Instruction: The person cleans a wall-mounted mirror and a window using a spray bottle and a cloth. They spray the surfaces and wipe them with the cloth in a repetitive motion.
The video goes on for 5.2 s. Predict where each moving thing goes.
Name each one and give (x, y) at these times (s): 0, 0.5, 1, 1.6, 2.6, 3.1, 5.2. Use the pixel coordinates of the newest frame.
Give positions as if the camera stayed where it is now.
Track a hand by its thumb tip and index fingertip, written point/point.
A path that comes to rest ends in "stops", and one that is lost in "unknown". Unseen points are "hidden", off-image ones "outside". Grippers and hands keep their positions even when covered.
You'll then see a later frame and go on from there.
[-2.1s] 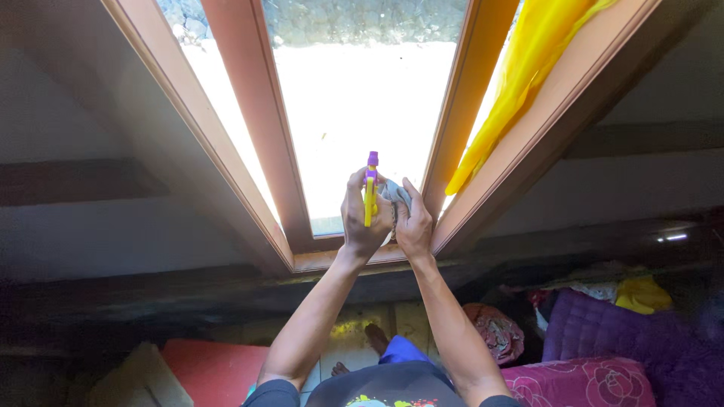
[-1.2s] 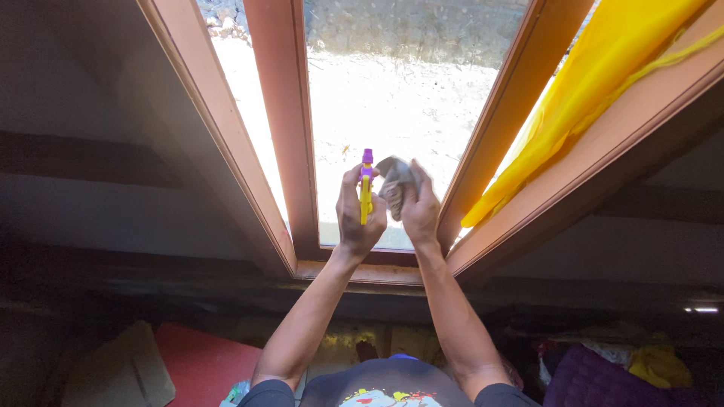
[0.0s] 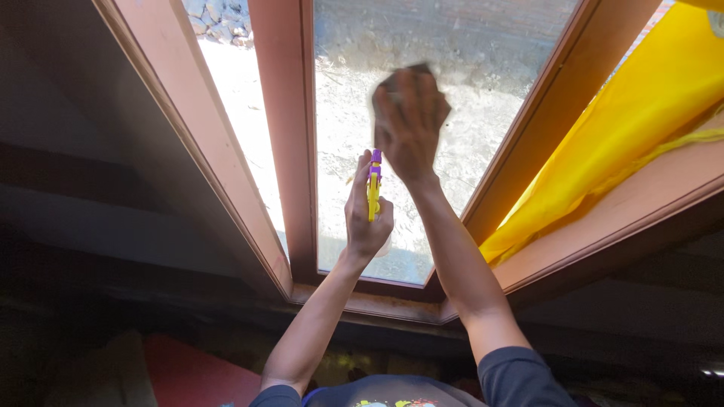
spray bottle with yellow and purple trigger head: (373, 194) (366, 183) (359, 185) (368, 181) (388, 175) stops
gray-brown cleaning cloth: (408, 104) (429, 98) (388, 72) (377, 18) (479, 15) (501, 15) (493, 13)
left hand: (379, 196)/(370, 157) (373, 185)/(363, 146) (367, 187)/(357, 147) (373, 184)/(366, 144) (391, 179)/(390, 139) (393, 179)/(394, 139) (398, 182)/(398, 142)
right hand: (378, 111)/(380, 88) (397, 96)/(408, 72) (355, 80)/(356, 51) (349, 35)/outside (447, 11)/outside (479, 14)/outside (470, 5)/outside

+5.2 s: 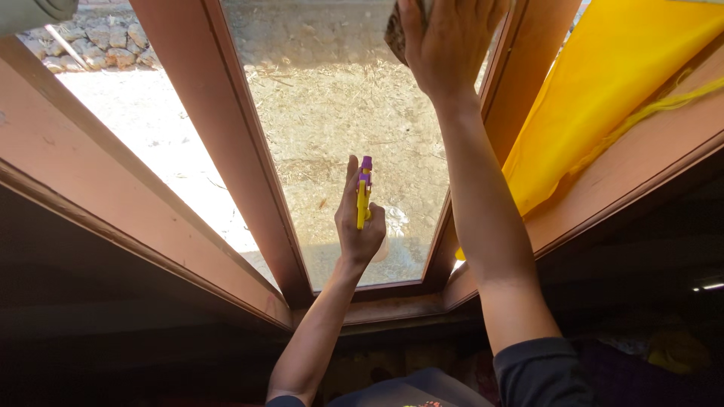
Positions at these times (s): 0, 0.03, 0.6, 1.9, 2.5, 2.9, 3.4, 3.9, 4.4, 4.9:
spray bottle with yellow and purple trigger head: (363, 203) (364, 202) (364, 205) (353, 212) (356, 213) (349, 213) (333, 222) (310, 227) (294, 239) (311, 242)
gray-brown cleaning cloth: (436, 17) (440, 20) (424, 84) (433, 112) (420, 124) (385, 99) (359, 110) (314, 119) (284, 101) (330, 120)
left hand: (370, 204)/(362, 165) (371, 204)/(363, 165) (372, 206)/(362, 167) (362, 214)/(355, 178) (365, 215)/(360, 178) (359, 215)/(351, 178) (343, 222)/(330, 185) (323, 227)/(307, 191) (306, 235)/(290, 199) (322, 238)/(310, 202)
right hand: (410, 12)/outside (410, 12)/outside (387, 96)/(412, 61) (402, 118)/(427, 89) (390, 134)/(410, 105) (354, 118)/(366, 87) (328, 130)/(333, 101) (288, 139)/(282, 113) (260, 128)/(251, 97) (300, 148)/(292, 122)

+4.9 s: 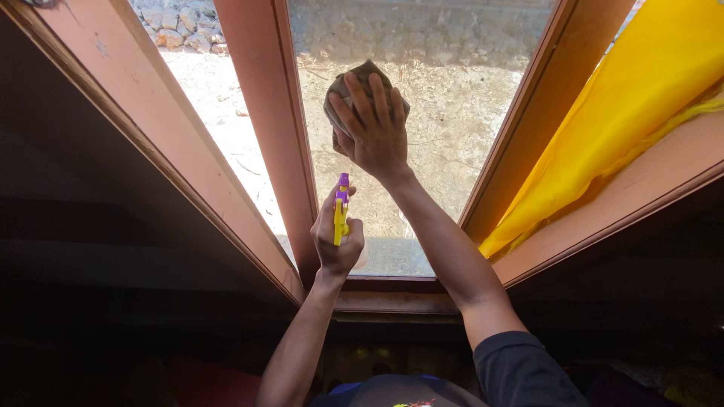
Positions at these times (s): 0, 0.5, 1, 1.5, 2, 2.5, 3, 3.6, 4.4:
spray bottle with yellow and purple trigger head: (339, 219) (368, 217) (384, 211) (383, 209) (359, 215) (344, 223) (315, 239) (319, 234) (353, 219)
gray-brown cleaning cloth: (364, 105) (432, 119) (449, 114) (446, 115) (400, 132) (360, 133) (329, 144) (332, 147) (429, 124)
left hand: (349, 218)/(342, 181) (376, 218)/(373, 181) (391, 212)/(390, 175) (391, 210)/(391, 175) (367, 214)/(361, 179) (354, 222)/(344, 187) (325, 237)/(313, 201) (331, 234)/(320, 199) (362, 219)/(357, 183)
right hand: (334, 131)/(329, 105) (400, 133)/(410, 110) (420, 118)/(439, 93) (415, 123)/(430, 100) (379, 142)/(384, 119) (342, 149)/(335, 127) (310, 159)/(303, 136) (313, 156)/(301, 137) (401, 136)/(417, 112)

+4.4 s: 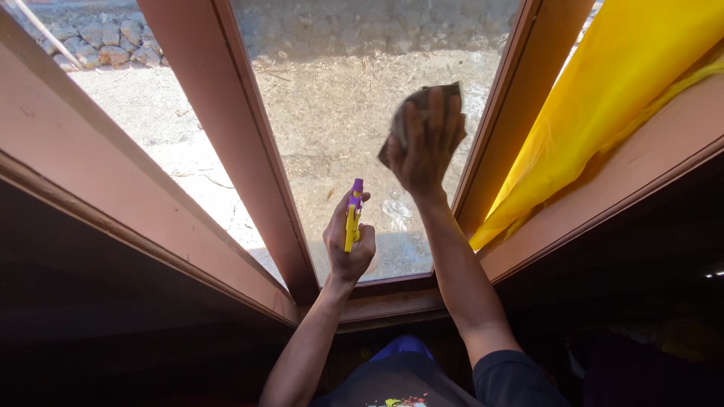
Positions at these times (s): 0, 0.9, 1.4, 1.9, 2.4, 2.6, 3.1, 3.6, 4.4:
spray bottle with yellow and purple trigger head: (352, 225) (370, 204) (362, 210) (366, 207) (372, 203) (371, 203) (375, 201) (378, 198) (370, 205)
gray-brown cleaning cloth: (422, 123) (454, 113) (421, 127) (435, 107) (458, 69) (425, 64) (428, 60) (450, 29) outside
left hand: (362, 224)/(354, 189) (378, 206)/(373, 171) (372, 211)/(367, 175) (376, 207)/(370, 170) (380, 204)/(377, 165) (380, 204)/(379, 165) (384, 202)/(383, 163) (389, 201)/(390, 161) (380, 207)/(378, 168)
right hand: (394, 137)/(410, 112) (424, 117)/(447, 87) (391, 133)/(408, 105) (403, 115)/(424, 83) (425, 74)/(450, 37) (393, 79)/(411, 44) (393, 69)/(411, 32) (414, 43)/outside outside

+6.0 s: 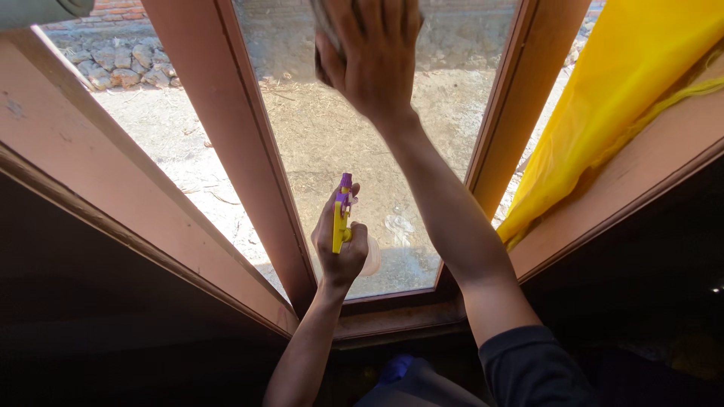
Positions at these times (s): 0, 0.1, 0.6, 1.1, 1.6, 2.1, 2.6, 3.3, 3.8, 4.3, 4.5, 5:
spray bottle with yellow and purple trigger head: (340, 225) (334, 229) (312, 233) (302, 236) (301, 240) (314, 235) (326, 234) (341, 231) (339, 236) (323, 249) (313, 251) (298, 257)
gray-brown cleaning cloth: (362, 26) (366, 50) (299, 36) (281, 41) (323, 86) (346, 119) (407, 151) (415, 133) (416, 126) (375, 136) (327, 145) (308, 146)
left hand: (353, 223)/(344, 184) (346, 226)/(336, 187) (326, 230)/(310, 192) (315, 231)/(300, 195) (315, 235)/(299, 200) (326, 231)/(312, 196) (338, 230)/(326, 195) (351, 229)/(342, 191) (350, 233)/(339, 195) (334, 245)/(322, 207) (326, 247)/(313, 210) (311, 251)/(299, 214)
right hand: (319, 49)/(324, 5) (329, 61)/(339, 19) (265, 55)/(257, 11) (253, 61)/(239, 20) (292, 110)/(289, 78) (314, 142)/(315, 112) (375, 157)/(392, 129) (386, 146)/(402, 119) (382, 135)/(401, 109) (345, 149)/(351, 123) (304, 165)/(298, 142) (292, 167)/(281, 141)

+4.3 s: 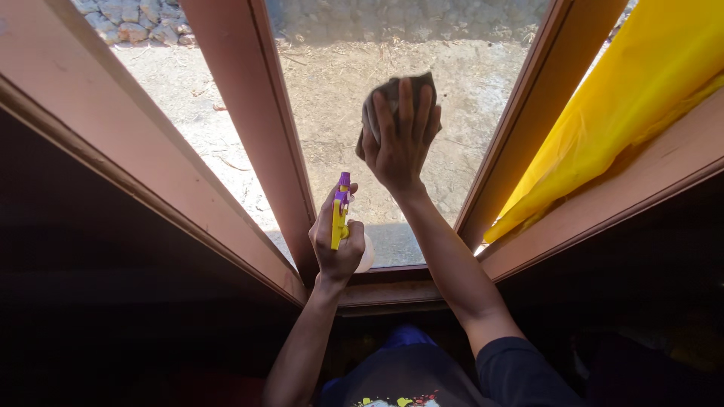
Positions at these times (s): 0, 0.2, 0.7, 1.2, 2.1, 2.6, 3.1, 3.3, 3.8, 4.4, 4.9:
spray bottle with yellow and purple trigger head: (339, 223) (330, 224) (315, 229) (320, 226) (348, 214) (374, 170) (410, 109) (417, 105) (376, 115) (332, 140) (357, 172)
gray-brown cleaning cloth: (397, 114) (348, 121) (329, 120) (347, 109) (440, 142) (462, 109) (469, 72) (471, 69) (471, 74) stops
left hand: (350, 220)/(342, 181) (342, 221)/(333, 183) (328, 225)/(318, 187) (332, 223)/(322, 185) (360, 213)/(354, 177) (385, 170)/(384, 128) (415, 115)/(417, 61) (430, 108)/(426, 60) (389, 116)/(377, 74) (346, 140)/(328, 103) (366, 169)/(351, 140)
right hand: (366, 125)/(375, 99) (324, 140)/(320, 115) (312, 141)/(304, 114) (325, 132)/(318, 106) (411, 145)/(430, 123) (433, 115)/(450, 87) (436, 86)/(454, 52) (437, 80)/(453, 52) (440, 88)/(455, 54) stops

